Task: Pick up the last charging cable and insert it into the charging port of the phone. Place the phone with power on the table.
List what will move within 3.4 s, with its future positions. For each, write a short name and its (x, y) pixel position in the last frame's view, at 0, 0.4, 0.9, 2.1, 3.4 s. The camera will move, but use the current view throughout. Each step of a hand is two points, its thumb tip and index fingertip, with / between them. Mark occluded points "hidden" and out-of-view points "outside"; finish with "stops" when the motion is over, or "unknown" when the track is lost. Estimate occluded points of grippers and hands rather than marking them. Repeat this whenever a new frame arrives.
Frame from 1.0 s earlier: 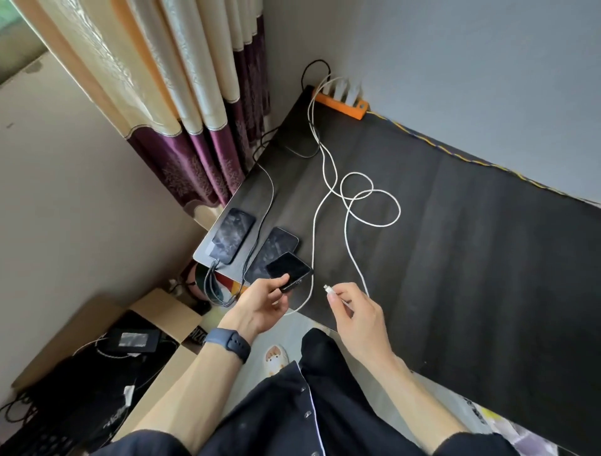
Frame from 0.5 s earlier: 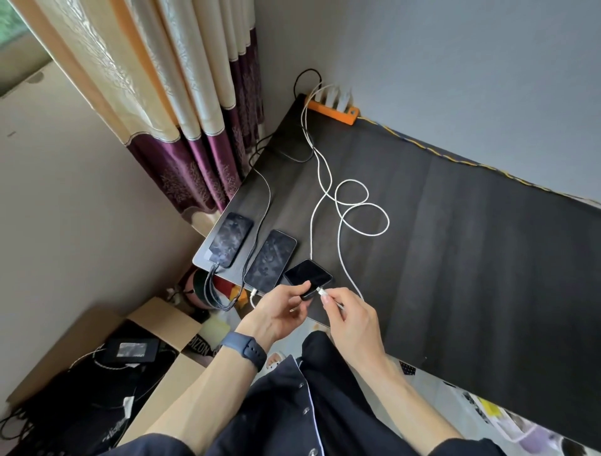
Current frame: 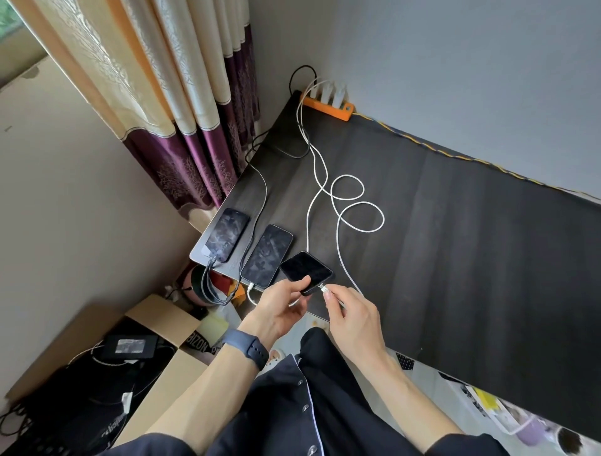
black smartphone: (306, 271) (307, 267) (326, 268) (328, 276) (322, 275)
white charging cable: (338, 213) (342, 220) (347, 219) (349, 217) (353, 226)
left hand: (313, 283)/(308, 281) (317, 284)/(288, 268) (334, 290)/(312, 269) (317, 290)/(310, 268) (328, 305)/(312, 272)
right hand: (331, 292)/(324, 288) (333, 297)/(328, 302) (349, 299)/(343, 305) (382, 294)/(385, 301) (370, 323)/(374, 321)

